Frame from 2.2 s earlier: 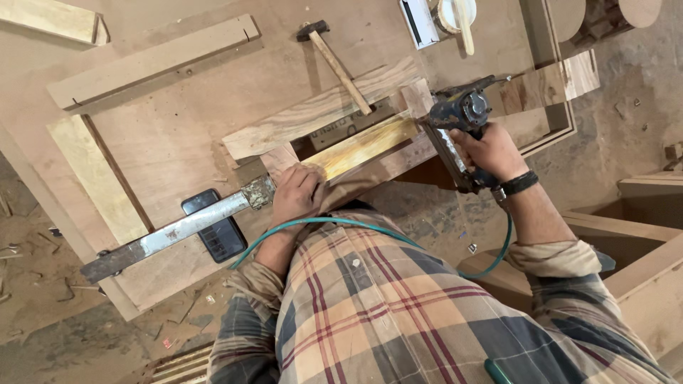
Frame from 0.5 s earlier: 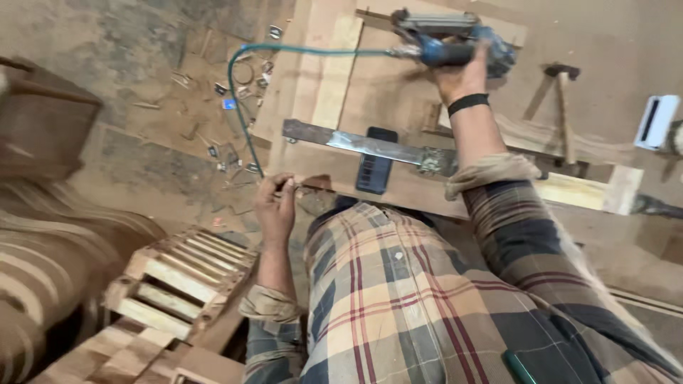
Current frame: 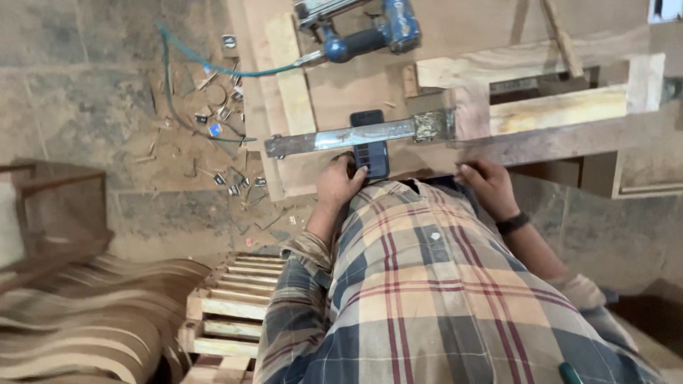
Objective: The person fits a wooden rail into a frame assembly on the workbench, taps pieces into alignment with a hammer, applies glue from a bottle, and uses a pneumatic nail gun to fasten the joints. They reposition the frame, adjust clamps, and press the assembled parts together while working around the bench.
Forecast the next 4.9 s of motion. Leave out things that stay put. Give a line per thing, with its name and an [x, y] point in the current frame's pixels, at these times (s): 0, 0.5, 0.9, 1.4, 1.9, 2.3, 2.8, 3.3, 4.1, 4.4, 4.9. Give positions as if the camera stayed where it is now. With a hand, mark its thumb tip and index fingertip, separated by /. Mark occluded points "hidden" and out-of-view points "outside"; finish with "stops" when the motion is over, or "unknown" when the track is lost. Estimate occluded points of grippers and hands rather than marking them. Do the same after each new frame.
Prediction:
wooden frame of rail and end blocks: [557, 111] [557, 111] [586, 108] [582, 105] [593, 100] [584, 103] [579, 103] [580, 107] [566, 108] [563, 107] [557, 117]
long metal bar clamp: [432, 126] [432, 126] [480, 122] [571, 103] [600, 76] [504, 99] [545, 85] [545, 87] [495, 91] [550, 85] [485, 131]
left hand: [364, 169]/[351, 162] [336, 158]/[333, 157] [494, 143]/[492, 132] [562, 129]/[555, 93] [574, 128]/[546, 95] [571, 132]/[540, 97] [568, 129]/[538, 95] [569, 129]/[545, 96] [562, 129]/[535, 98] [554, 129]/[534, 94] [550, 136]/[524, 107]
right hand: [464, 167]/[458, 164] [552, 173]/[548, 168] outside outside outside [649, 121]/[631, 123] outside/[682, 95] outside [653, 113]/[644, 112] outside [638, 146]/[631, 145]

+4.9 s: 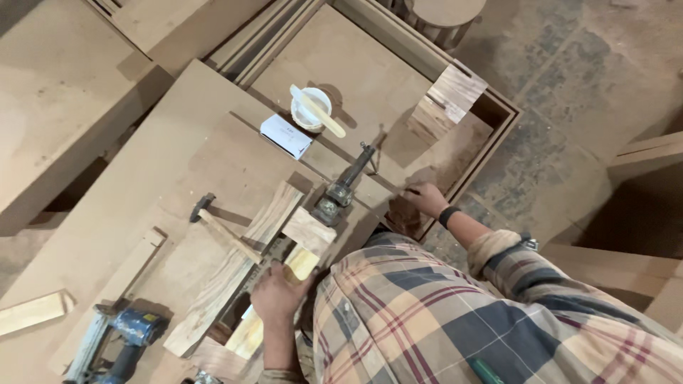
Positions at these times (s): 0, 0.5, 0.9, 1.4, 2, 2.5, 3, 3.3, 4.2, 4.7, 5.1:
wooden frame of rail and end blocks: [269, 301] [299, 303] [292, 277] [139, 344] outside outside outside outside outside outside outside
pale wooden spacer board: hidden hidden hidden [234, 313] [193, 180] [224, 186] stops
left hand: [315, 272]/[279, 272] [325, 285]/[303, 277] [308, 294]/[294, 277] [138, 362]/[136, 327] outside outside outside outside outside outside outside
right hand: [396, 194]/[397, 191] [354, 262]/[335, 245] [348, 293]/[315, 273] [256, 325]/[235, 262] [213, 193]/[198, 156] outside outside outside outside outside outside

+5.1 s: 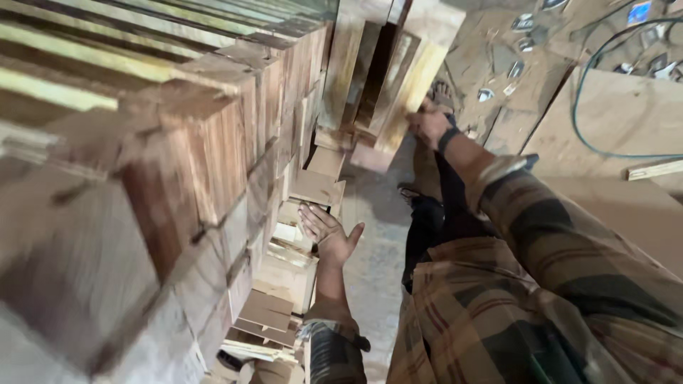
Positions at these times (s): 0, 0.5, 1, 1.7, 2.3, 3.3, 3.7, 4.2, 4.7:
stained yellow wooden rail: [290, 255] [290, 255] [290, 255] [315, 267] outside outside outside stops
left hand: [363, 223]/[309, 205] [364, 227]/[313, 211] [323, 218]/[275, 216] [314, 286]/[319, 264] [475, 359]/[478, 354] [516, 353]/[517, 346] [513, 316]/[512, 307] [570, 341]/[612, 334] [584, 349]/[609, 341]
right hand: [396, 109]/[394, 88] [389, 107]/[391, 98] [447, 169]/[456, 168] [455, 279]/[462, 268] outside outside outside [494, 376]/[491, 371] [522, 374]/[521, 370]

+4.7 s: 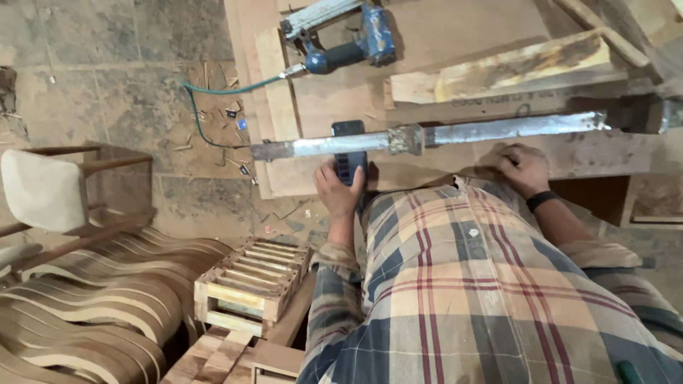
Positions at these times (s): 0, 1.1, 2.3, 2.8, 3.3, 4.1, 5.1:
black smartphone: [350, 155] [347, 155] [352, 167] stops
left hand: [358, 166]/[332, 159] [331, 121]/[331, 110] [371, 190]/[340, 167] [372, 196]/[343, 173] [373, 196]/[342, 174] [375, 201]/[349, 172] [371, 204]/[351, 181]
right hand: [500, 157]/[503, 152] [513, 160]/[520, 154] [507, 149]/[504, 150] stops

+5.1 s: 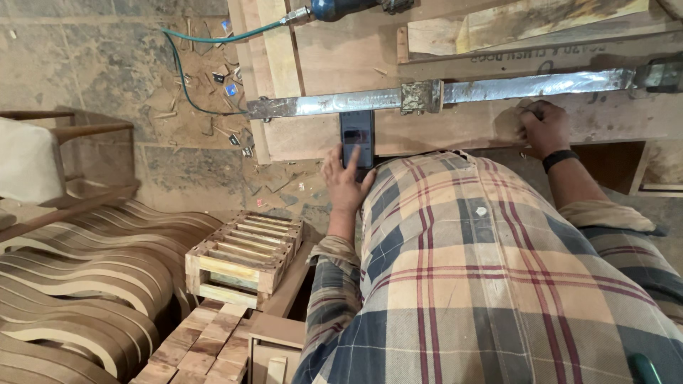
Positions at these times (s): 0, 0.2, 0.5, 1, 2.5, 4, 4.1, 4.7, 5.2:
black smartphone: [357, 134] [358, 134] [356, 136] [357, 137] [354, 125] [353, 121] [354, 119] [351, 115] [354, 109]
left hand: [374, 172]/[355, 146] [373, 171]/[349, 145] [373, 176]/[355, 149] [373, 177]/[358, 153] [373, 166]/[356, 141] [356, 160]/[336, 129] [351, 150]/[336, 135] [348, 155]/[330, 127] [337, 122]/[331, 128]
right hand: [519, 111]/[518, 114] [520, 111]/[519, 114] [522, 113]/[518, 115] [525, 115]/[520, 118] [525, 113]/[519, 115] [515, 130]/[521, 128] [508, 133]/[515, 130] [502, 135]/[507, 131] outside

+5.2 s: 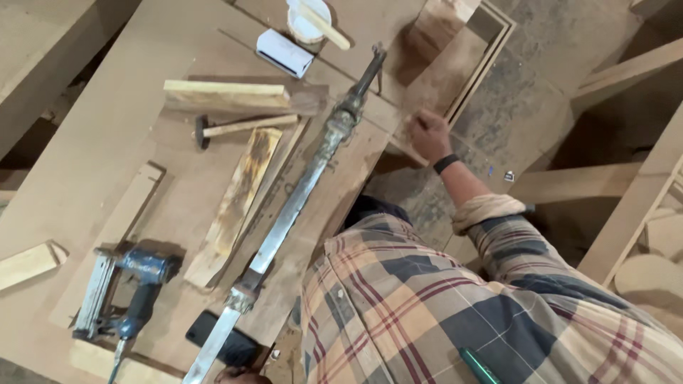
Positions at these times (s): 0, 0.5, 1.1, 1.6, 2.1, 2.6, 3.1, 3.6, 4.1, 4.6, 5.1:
long metal bar clamp: [290, 213] [290, 213] [290, 213] [290, 213] [290, 213] [290, 213] [290, 213] [290, 213] [290, 213] [290, 213] [294, 197]
mortised wooden block: [448, 15] outside [371, 183] [304, 238] [309, 229] [315, 219] [310, 230] [310, 230] [302, 233] [303, 229] [313, 220]
wooden glue spreader stick: [322, 25] [322, 25] [322, 25] [322, 25] [322, 25] [317, 20] [309, 31] [316, 24] [315, 31] [359, 92] [340, 242]
left hand: [227, 346]/[230, 352] [253, 298]/[251, 301] [296, 280]/[292, 278] [326, 259]/[277, 252] [324, 254]/[291, 232] [301, 202]/[281, 181] [322, 254]/[291, 235] [319, 253]/[291, 235] [322, 250]/[270, 261] [308, 251]/[271, 249] [288, 232]/[268, 217]
right hand: [406, 116]/[410, 119] [429, 21]/outside [401, 193]/[351, 174] [320, 218]/[297, 212] [339, 215]/[330, 206] [340, 40]/[342, 32] [314, 43]/[315, 45] [336, 29]/[335, 28] [329, 27]/[323, 24] [382, 99]/[369, 95] [366, 247]/[353, 237]

